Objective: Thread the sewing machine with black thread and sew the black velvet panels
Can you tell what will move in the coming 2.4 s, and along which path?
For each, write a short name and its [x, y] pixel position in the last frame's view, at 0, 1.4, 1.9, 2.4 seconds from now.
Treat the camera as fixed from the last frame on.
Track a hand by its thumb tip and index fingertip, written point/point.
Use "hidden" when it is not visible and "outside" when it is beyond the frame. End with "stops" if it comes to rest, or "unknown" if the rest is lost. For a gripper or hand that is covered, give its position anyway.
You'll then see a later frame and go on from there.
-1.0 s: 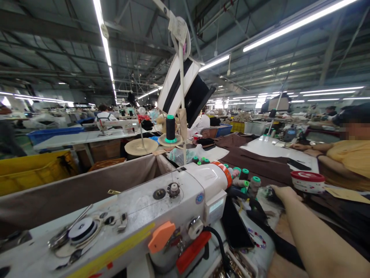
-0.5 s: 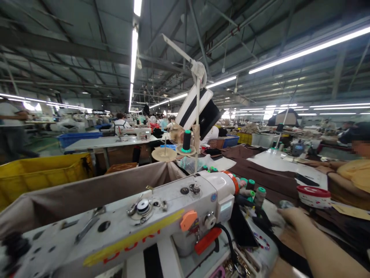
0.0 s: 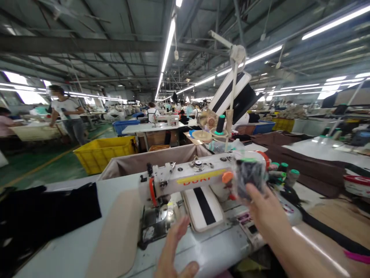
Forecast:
black thread cone with green core: [250, 177] outside outside outside
right hand: [249, 185]/[248, 176] outside [154, 249]/[140, 257] [130, 277]/[143, 234]

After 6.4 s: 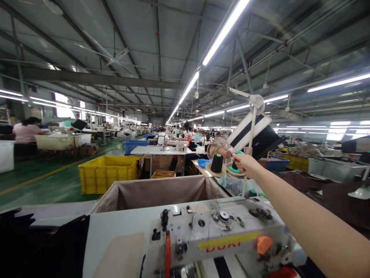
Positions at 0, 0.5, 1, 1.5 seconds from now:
strand of black thread: hidden [243, 208] outside outside

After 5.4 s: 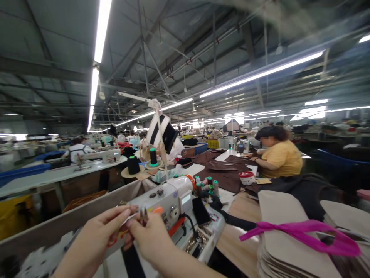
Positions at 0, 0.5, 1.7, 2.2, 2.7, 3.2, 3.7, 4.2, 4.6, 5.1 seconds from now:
small thread snips: [143, 217] hidden [128, 220] [132, 208] [143, 192] [134, 221] [133, 217] [142, 219] [145, 228] [148, 218]
strand of black thread: [131, 217] [117, 229] [116, 223] [123, 200] [130, 199] [116, 216] [114, 213] [112, 216] [119, 219] [124, 218]
left hand: [135, 209]/[136, 208] [113, 213]/[114, 218] [118, 220]/[119, 231] [125, 200]/[121, 196] [127, 207]/[130, 202] [116, 212]/[114, 215] [114, 215]/[118, 218] [108, 208]/[110, 213] [117, 201]/[123, 201] [122, 222]/[123, 227]
right hand: [130, 220]/[127, 229] [131, 238]/[127, 252] [128, 235]/[118, 246] [127, 212]/[123, 212] [131, 198]/[133, 201] [123, 219]/[121, 217] [121, 216]/[117, 218] [126, 218]/[123, 220] [127, 229]/[125, 233] [136, 220]/[134, 226]

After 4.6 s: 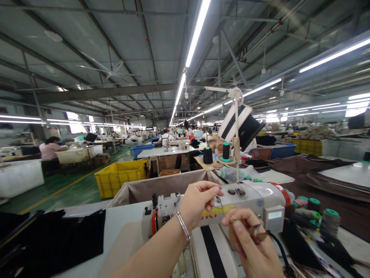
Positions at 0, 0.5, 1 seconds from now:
small thread snips: [258, 235] [264, 226] [263, 225]
strand of black thread: [222, 205] [229, 208] [236, 211]
left hand: [219, 187]/[220, 189] [231, 212]/[226, 216] [222, 233]/[228, 260]
right hand: [236, 223]/[231, 224] [247, 218]/[242, 223] [253, 214]/[250, 221]

